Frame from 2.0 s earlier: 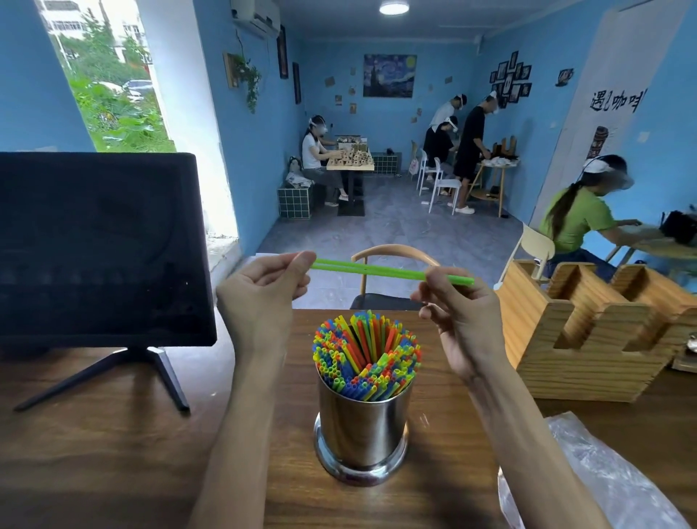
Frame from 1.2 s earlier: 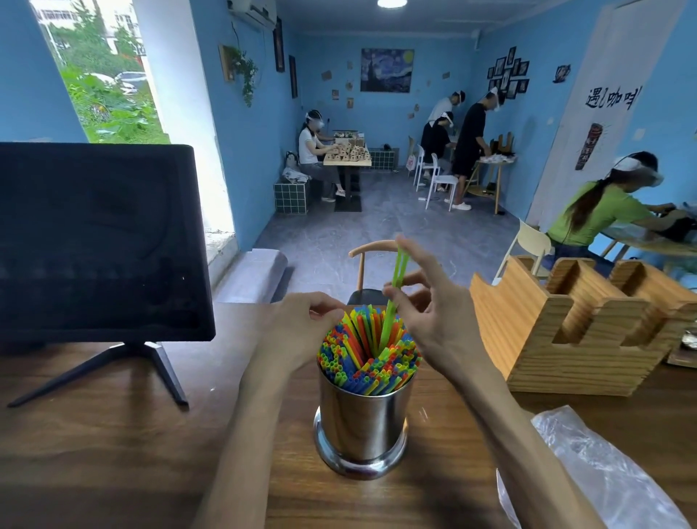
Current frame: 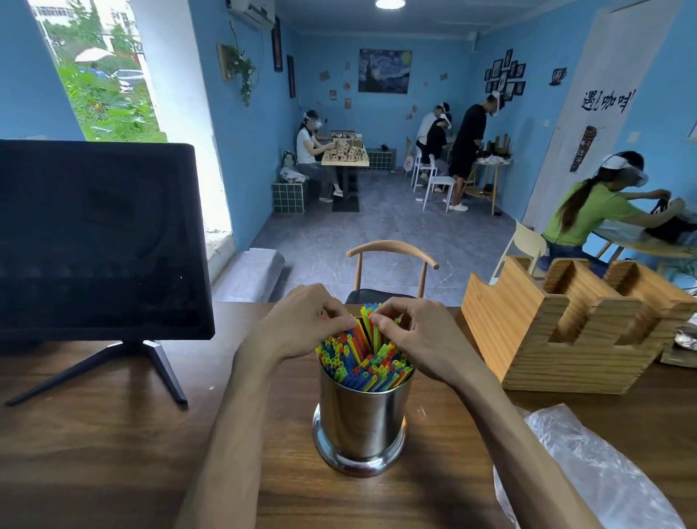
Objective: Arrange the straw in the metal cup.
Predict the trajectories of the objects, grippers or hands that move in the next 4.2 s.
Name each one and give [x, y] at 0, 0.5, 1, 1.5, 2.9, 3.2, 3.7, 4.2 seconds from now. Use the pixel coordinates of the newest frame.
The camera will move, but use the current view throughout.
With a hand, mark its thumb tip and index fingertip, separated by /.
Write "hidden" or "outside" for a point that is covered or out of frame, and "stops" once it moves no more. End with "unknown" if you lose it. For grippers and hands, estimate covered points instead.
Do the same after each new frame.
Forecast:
green straw: hidden [362, 312] [336, 259] [417, 268] hidden hidden hidden hidden
pair of yellow straws: hidden hidden hidden hidden [352, 264] [385, 259] [398, 262] [383, 257]
left hand: [356, 315]/[355, 325] [352, 278]/[363, 287] [278, 232]/[295, 238] [335, 294]/[340, 291] [270, 220]/[279, 221] [299, 249]/[309, 257] [337, 281]/[341, 306] [288, 255]/[287, 251]
right hand: [374, 315]/[371, 319] [369, 311]/[366, 295] [388, 289]/[379, 289] [442, 242]/[443, 221] [389, 299]/[380, 280] [433, 260]/[421, 255] [422, 237]/[416, 226] [415, 241]/[414, 220]

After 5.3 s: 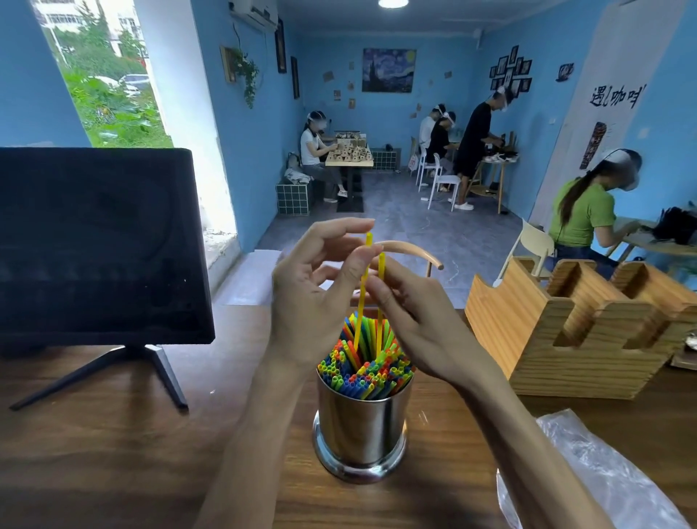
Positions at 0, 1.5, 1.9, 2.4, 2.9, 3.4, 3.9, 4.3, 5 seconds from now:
yellow straw: hidden hidden [334, 282] [386, 272] [397, 299] [374, 325] hidden hidden hidden
green straw: hidden hidden hidden hidden hidden hidden [351, 278] [381, 272] [412, 280]
left hand: [369, 246]/[370, 223] [360, 301]/[361, 305] [312, 212]/[311, 197] [304, 250]/[303, 252] [338, 323]/[340, 323] [339, 319]/[340, 317] [326, 233]/[328, 223] [295, 246]/[297, 242] [349, 303]/[342, 329]
right hand: [367, 274]/[351, 264] [392, 296]/[374, 304] [368, 315]/[358, 298] [421, 276]/[420, 276] [395, 276]/[394, 251] [367, 318]/[364, 302] [363, 314]/[358, 288] [416, 279]/[407, 273] [425, 255]/[432, 234]

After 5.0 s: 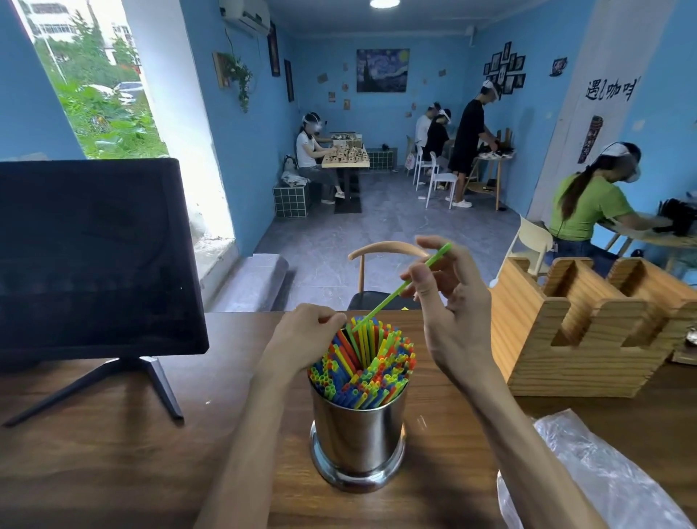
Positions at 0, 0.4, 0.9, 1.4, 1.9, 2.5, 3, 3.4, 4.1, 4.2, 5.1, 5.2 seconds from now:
green straw: [402, 288] [375, 321] hidden hidden hidden hidden hidden hidden hidden hidden hidden hidden
blue straw: hidden hidden [343, 309] [335, 271] [358, 274] [300, 296] [347, 310] [353, 347] hidden hidden hidden hidden
yellow straw: hidden hidden [348, 306] [340, 270] [362, 270] [405, 275] [389, 300] [364, 339] hidden hidden hidden hidden
left hand: [342, 310]/[337, 336] [350, 301]/[339, 322] [342, 256]/[340, 258] [328, 249]/[305, 221] [295, 251]/[280, 243] [253, 233]/[245, 217] [348, 250]/[350, 231] [372, 305]/[370, 296] [357, 389]/[351, 359] [355, 406]/[350, 361] [336, 392]/[347, 370] [339, 392]/[347, 370]
right hand: [415, 261]/[421, 241] [365, 323]/[355, 293] [349, 329]/[348, 316] [364, 310]/[352, 315] [403, 286]/[405, 282] [441, 248]/[437, 257] [394, 257]/[378, 246] [345, 325]/[345, 327] [348, 342]/[349, 343] [349, 342]/[348, 342] [344, 343]/[347, 346] [343, 344]/[347, 348]

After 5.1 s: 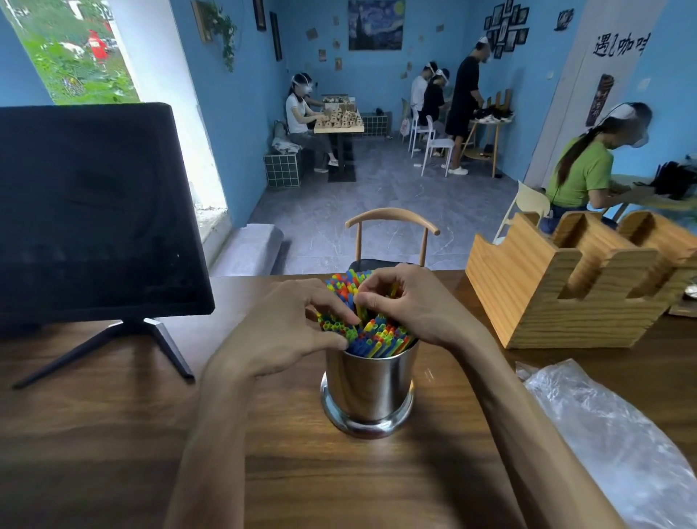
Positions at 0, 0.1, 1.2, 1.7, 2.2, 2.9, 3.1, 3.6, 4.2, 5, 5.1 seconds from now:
green straw: hidden hidden hidden [346, 320] [323, 248] [422, 265] [386, 289] hidden hidden hidden hidden
green straw: hidden hidden hidden hidden hidden [332, 304] [313, 279] [360, 247] [426, 265] hidden hidden
left hand: [351, 343]/[362, 321] [355, 342]/[362, 320] [356, 331]/[368, 314] [360, 294]/[370, 270] [274, 235]/[246, 223] [341, 291]/[341, 267] [301, 241]/[273, 211] [293, 244]/[269, 247] [357, 356]/[350, 331] [361, 312]/[354, 299] [364, 312]/[350, 301]
right hand: [357, 296]/[358, 299] [355, 296]/[358, 301] [364, 285]/[361, 286] [377, 267]/[364, 276] [393, 277]/[385, 271] [430, 228]/[433, 214] [372, 280]/[372, 268] [444, 237]/[405, 241] [513, 212]/[474, 235] [389, 279]/[375, 284] [385, 287]/[373, 282]

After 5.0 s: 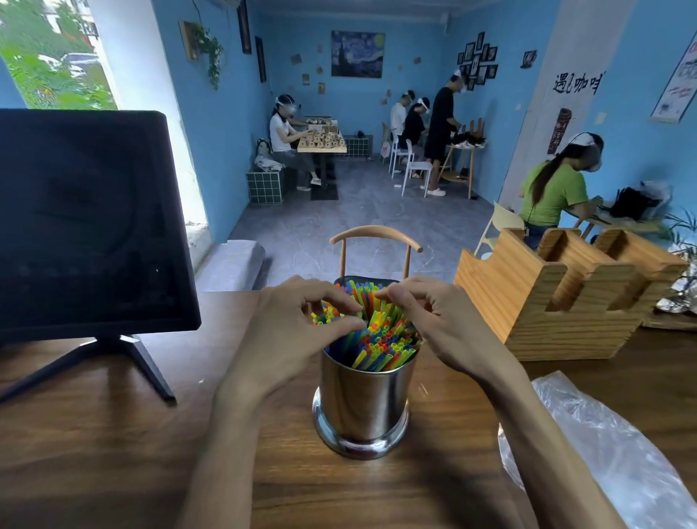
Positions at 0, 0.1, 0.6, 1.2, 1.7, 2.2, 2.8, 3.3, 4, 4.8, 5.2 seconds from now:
blue straw: hidden hidden [336, 317] [334, 268] [435, 259] hidden hidden hidden hidden hidden hidden
blue straw: hidden hidden hidden hidden hidden hidden [339, 333] [321, 300] hidden hidden hidden
blue straw: hidden hidden hidden hidden hidden hidden [348, 331] [354, 274] [425, 250] hidden hidden
yellow straw: hidden hidden hidden hidden hidden hidden hidden hidden hidden [336, 308] [365, 264]
left hand: [364, 323]/[357, 309] [367, 323]/[353, 311] [339, 275]/[332, 259] [265, 239]/[247, 249] [373, 366]/[352, 336] [368, 355]/[363, 335] [359, 300]/[365, 283] [304, 254]/[282, 231] [391, 376]/[384, 346] [317, 253]/[317, 238] [268, 243]/[259, 240]
right hand: [392, 289]/[375, 295] [388, 297]/[373, 293] [366, 325]/[356, 317] [408, 285]/[397, 284] [482, 223]/[483, 224] [376, 292]/[370, 278] [369, 298]/[356, 297] [370, 303]/[362, 314] [416, 256]/[398, 265] [370, 304]/[353, 275] [387, 284]/[381, 283]

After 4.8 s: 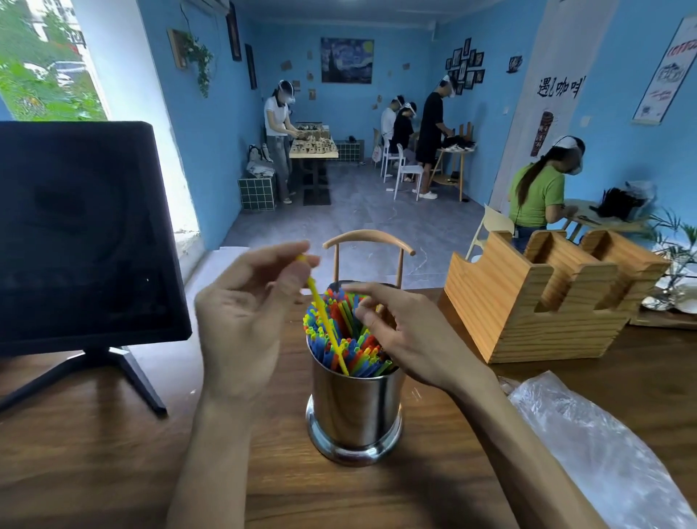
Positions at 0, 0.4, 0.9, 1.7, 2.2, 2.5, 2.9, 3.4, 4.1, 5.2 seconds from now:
yellow straw: [323, 315] [352, 271] [417, 259] hidden hidden hidden hidden hidden hidden hidden
blue straw: hidden hidden hidden [329, 323] [349, 284] [406, 263] [382, 288] hidden hidden hidden
left hand: [304, 262]/[303, 246] [255, 252]/[247, 249] [390, 375]/[370, 347] [305, 265]/[303, 243] [260, 259]/[256, 253] [340, 305]/[337, 308] [382, 369]/[373, 345] [370, 366]/[366, 355] [373, 360]/[373, 344] [342, 291]/[346, 267]
right hand: [360, 309]/[343, 281] [375, 290]/[370, 289] [418, 250]/[415, 242] [365, 303]/[351, 286] [394, 310]/[386, 288] [444, 236]/[426, 239] [374, 280]/[373, 247] [356, 307]/[346, 302] [355, 310]/[343, 303] [362, 296]/[346, 292]

